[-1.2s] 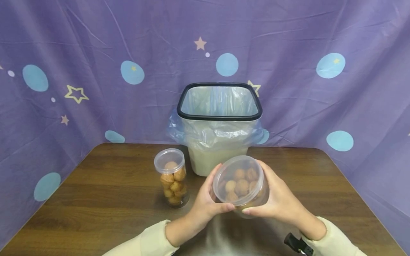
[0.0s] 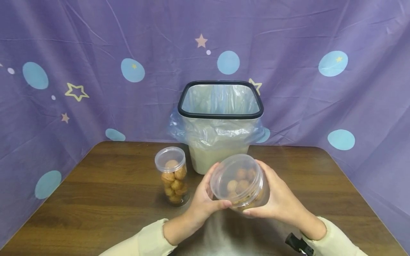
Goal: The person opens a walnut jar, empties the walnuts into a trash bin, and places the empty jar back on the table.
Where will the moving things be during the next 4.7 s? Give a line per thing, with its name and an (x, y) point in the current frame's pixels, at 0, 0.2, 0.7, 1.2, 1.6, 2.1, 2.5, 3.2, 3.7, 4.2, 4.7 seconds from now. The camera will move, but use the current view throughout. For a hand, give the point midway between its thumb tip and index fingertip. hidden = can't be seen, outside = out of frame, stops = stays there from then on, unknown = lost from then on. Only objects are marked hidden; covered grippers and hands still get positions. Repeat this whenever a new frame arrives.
wide clear plastic jar: (244, 186) (245, 186) (250, 187) (254, 183) (259, 181) (265, 179) (270, 177) (280, 173) (284, 167) (289, 155) (291, 147)
round translucent plastic lid: (236, 178) (233, 178) (231, 179) (231, 184) (231, 191) (223, 194) (221, 195) (224, 202) (228, 207) (229, 214) (229, 217)
bunch of walnuts: (243, 184) (243, 185) (249, 184) (252, 182) (258, 181) (264, 180) (271, 177) (281, 173) (284, 168) (288, 156) (290, 149)
left hand: (219, 180) (217, 179) (214, 181) (215, 186) (214, 191) (208, 194) (206, 195) (210, 200) (214, 202) (217, 207) (217, 210)
right hand: (244, 185) (245, 184) (250, 183) (254, 182) (257, 182) (265, 179) (272, 177) (282, 174) (286, 169) (290, 157) (293, 150)

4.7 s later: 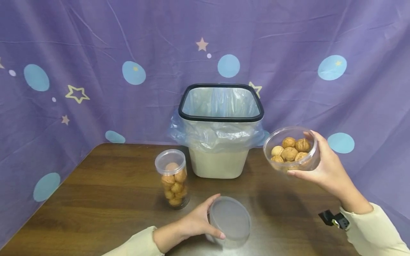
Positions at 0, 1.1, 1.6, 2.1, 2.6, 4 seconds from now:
wide clear plastic jar: (291, 150) (290, 138) (290, 126) (292, 117) (293, 101) (274, 74)
bunch of walnuts: (290, 151) (289, 137) (290, 126) (292, 117) (293, 103) (276, 78)
left hand: (217, 213) (219, 209) (228, 201) (224, 176) (206, 144) (189, 93)
right hand: (293, 152) (291, 135) (293, 124) (294, 115) (295, 101) (276, 72)

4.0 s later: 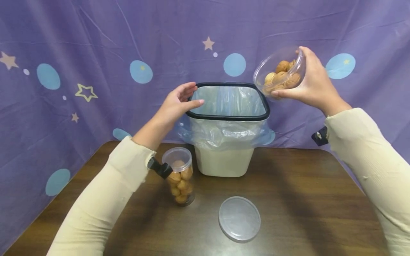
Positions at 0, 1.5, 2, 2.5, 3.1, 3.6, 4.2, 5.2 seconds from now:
wide clear plastic jar: (280, 73) (268, 74) (265, 74) (271, 73) (273, 75) (272, 76) (271, 76) (267, 77)
bunch of walnuts: (282, 77) (270, 78) (268, 77) (274, 76) (276, 78) (276, 78) (274, 79) (269, 83)
left hand: (196, 92) (193, 101) stops
right hand: (282, 71) (270, 75) (267, 76) (273, 76) (275, 79) (276, 80) (273, 79) (268, 79)

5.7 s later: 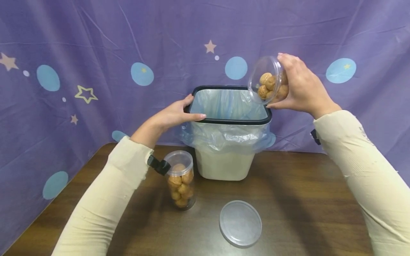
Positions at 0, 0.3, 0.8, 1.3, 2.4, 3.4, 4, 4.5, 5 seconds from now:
bunch of walnuts: (271, 86) (270, 87) (270, 87) (268, 86) (268, 88) (266, 92) (262, 92) (262, 94) (259, 94)

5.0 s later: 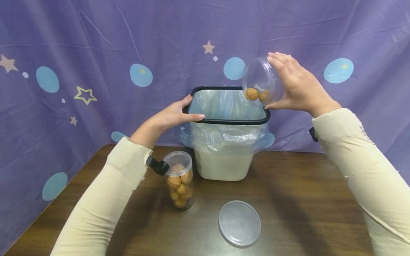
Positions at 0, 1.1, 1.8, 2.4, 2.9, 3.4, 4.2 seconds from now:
wide clear plastic jar: (262, 82) (264, 79) (266, 80) (288, 87) (309, 113) (301, 144) (281, 180)
right hand: (264, 85) (265, 83) (267, 84) (291, 92) (310, 119) (302, 148) (285, 178)

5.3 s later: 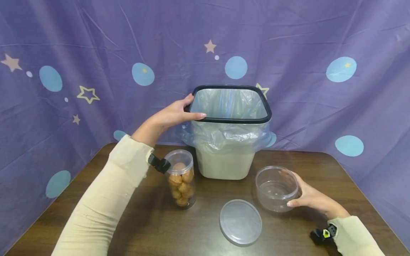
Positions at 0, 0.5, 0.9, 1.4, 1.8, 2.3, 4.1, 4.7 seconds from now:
right hand: (281, 186) (282, 189) (284, 187) (290, 181) (290, 178) (285, 176) (239, 193) (222, 188)

